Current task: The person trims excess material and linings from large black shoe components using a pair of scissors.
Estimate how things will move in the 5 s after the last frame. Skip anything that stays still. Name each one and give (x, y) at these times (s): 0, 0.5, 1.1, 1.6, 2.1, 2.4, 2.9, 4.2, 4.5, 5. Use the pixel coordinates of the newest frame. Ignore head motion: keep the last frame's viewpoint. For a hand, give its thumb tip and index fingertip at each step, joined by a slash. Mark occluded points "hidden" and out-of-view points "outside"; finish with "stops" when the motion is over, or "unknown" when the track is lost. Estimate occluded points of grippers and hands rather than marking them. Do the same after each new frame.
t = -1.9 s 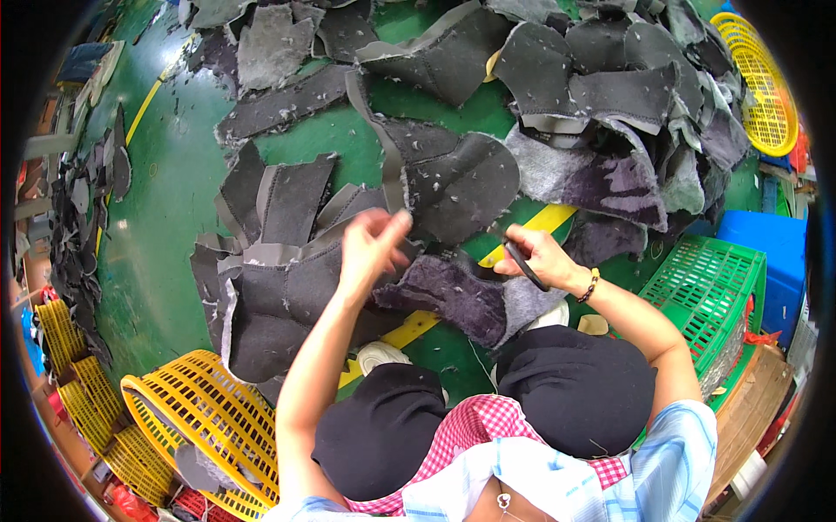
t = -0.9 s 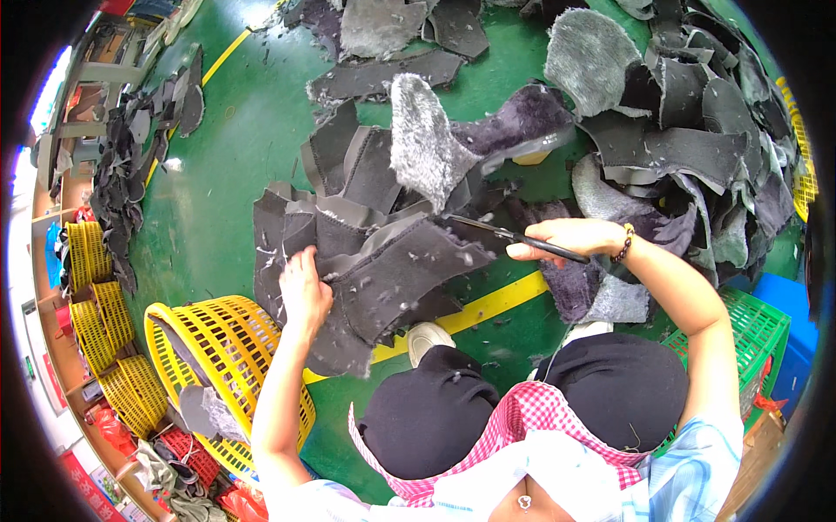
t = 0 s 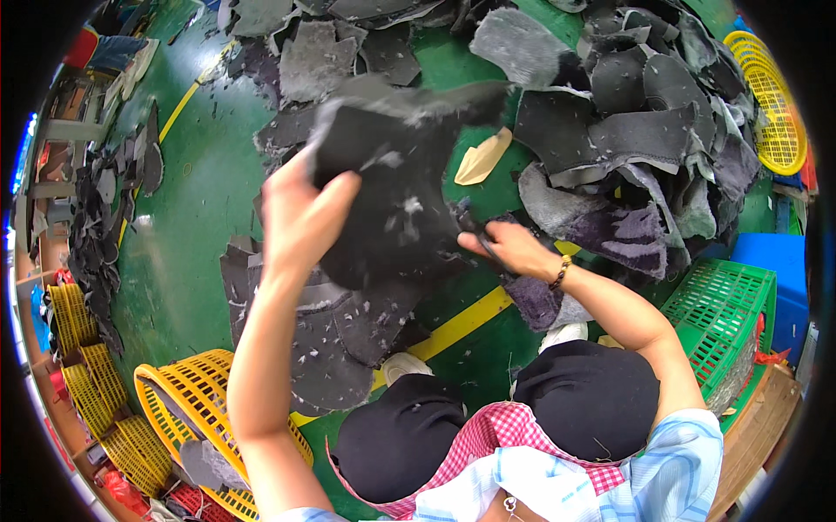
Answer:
black-handled scissors: (475, 230) (497, 258) (392, 246) (538, 192) (408, 177) (431, 266) (426, 277) (489, 137) (471, 288) (509, 162)
black fur-lined shoe piece: (392, 183) (341, 313) (341, 313) hidden hidden hidden hidden hidden hidden hidden
black fur-lined shoe piece: (525, 50) (525, 50) (357, 168) (298, 284) (328, 290) (291, 334) (293, 344) (316, 322) (308, 332) (318, 314)
black fur-lined shoe piece: hidden (465, 117) (465, 117) (422, 96) (473, 221) (473, 221) (473, 221) (473, 221) (473, 221) (486, 200)
left hand: (343, 190)/(348, 161) (274, 345)/(234, 318) (348, 185)/(339, 180) (251, 329)/(250, 341) (348, 283)/(311, 241) (376, 310)/(357, 281) (378, 318)/(367, 291) (407, 297)/(382, 267) (404, 302)/(378, 273) (466, 256)/(436, 224)
right hand: (469, 239)/(501, 248) (504, 277)/(536, 276) (366, 259)/(432, 260) (530, 204)/(562, 221) (411, 191)/(451, 217) (419, 262)/(464, 287) (418, 286)/(468, 297) (494, 171)/(520, 153) (456, 292)/(499, 303) (504, 180)/(524, 166)

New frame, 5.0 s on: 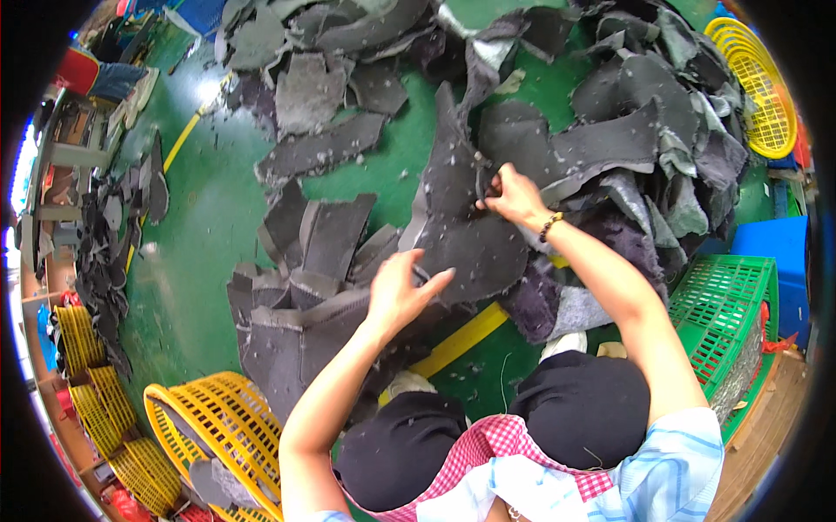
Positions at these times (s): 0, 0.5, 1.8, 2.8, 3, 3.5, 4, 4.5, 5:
black-handled scissors: (486, 183) (527, 128) (483, 279) (529, 229) (534, 218) (455, 254) (453, 250) (585, 216) (502, 148)
black fur-lined shoe piece: (464, 222) (510, 219) (391, 325) (391, 325) (391, 325) (391, 325) (391, 325) (391, 325) hidden
black fur-lined shoe piece: (486, 59) (510, 56) (433, 198) (409, 179) (390, 344) (366, 329) (382, 318) (404, 184) (456, 170)
black fur-lined shoe piece: hidden hidden (504, 105) (516, 97) (439, 181) (477, 128) stops
stack of black shoe pieces: (307, 281) (307, 281) (307, 281) (307, 281) (307, 281) (307, 281) (307, 281) (307, 281) (334, 329)
left hand: (449, 277)/(420, 248) (484, 205)/(429, 185) (355, 360)/(345, 338) (330, 307)/(330, 295) (285, 414)/(282, 416) (277, 397)/(274, 381) (365, 352)/(327, 310) (352, 193)/(351, 180) (382, 317)/(353, 275)
right hand: (482, 201)/(500, 185) (509, 149)/(530, 146) (477, 288)/(508, 298) (508, 243)/(537, 250) (523, 225)/(557, 227) (449, 264)/(478, 275) (439, 260)/(460, 258) (585, 224)/(590, 211) (489, 168)/(515, 157)

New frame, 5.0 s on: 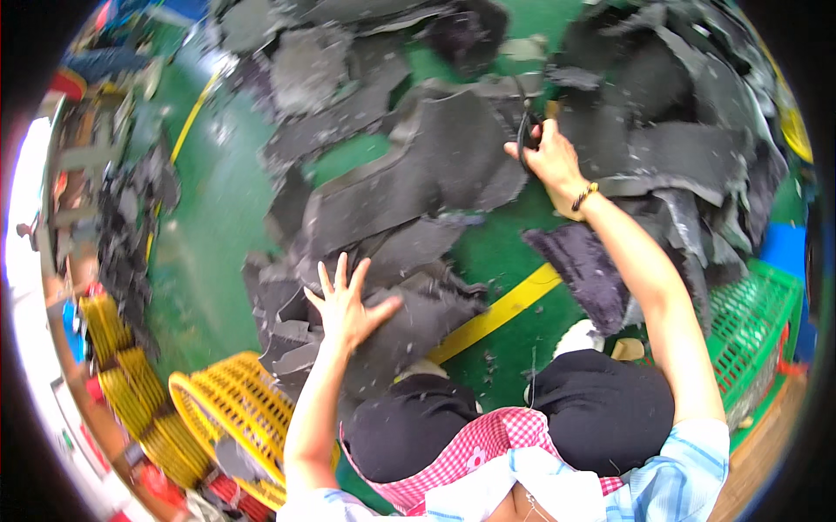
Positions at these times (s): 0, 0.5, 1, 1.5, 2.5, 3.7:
black-handled scissors: (526, 124) (593, 130) (683, 118) (540, 205) (568, 87) (576, 138)
black fur-lined shoe piece: (405, 176) (405, 176) (405, 176) (412, 208) (440, 174) (451, 172)
black fur-lined shoe piece: (496, 104) (560, 108) (610, 130) (523, 107) hidden hidden
stack of black shoe pieces: (346, 320) (319, 330) (355, 337) stops
left hand: (396, 305)/(366, 262) (302, 328)/(298, 307) (466, 180)/(432, 113) (402, 236)/(404, 208) (394, 210)/(363, 172) (393, 219)/(397, 186)
right hand: (512, 147)/(541, 133) (562, 159)/(585, 140) (644, 128)/(666, 134) (530, 217)/(545, 233) (544, 114)/(579, 114) (530, 160)/(557, 144)

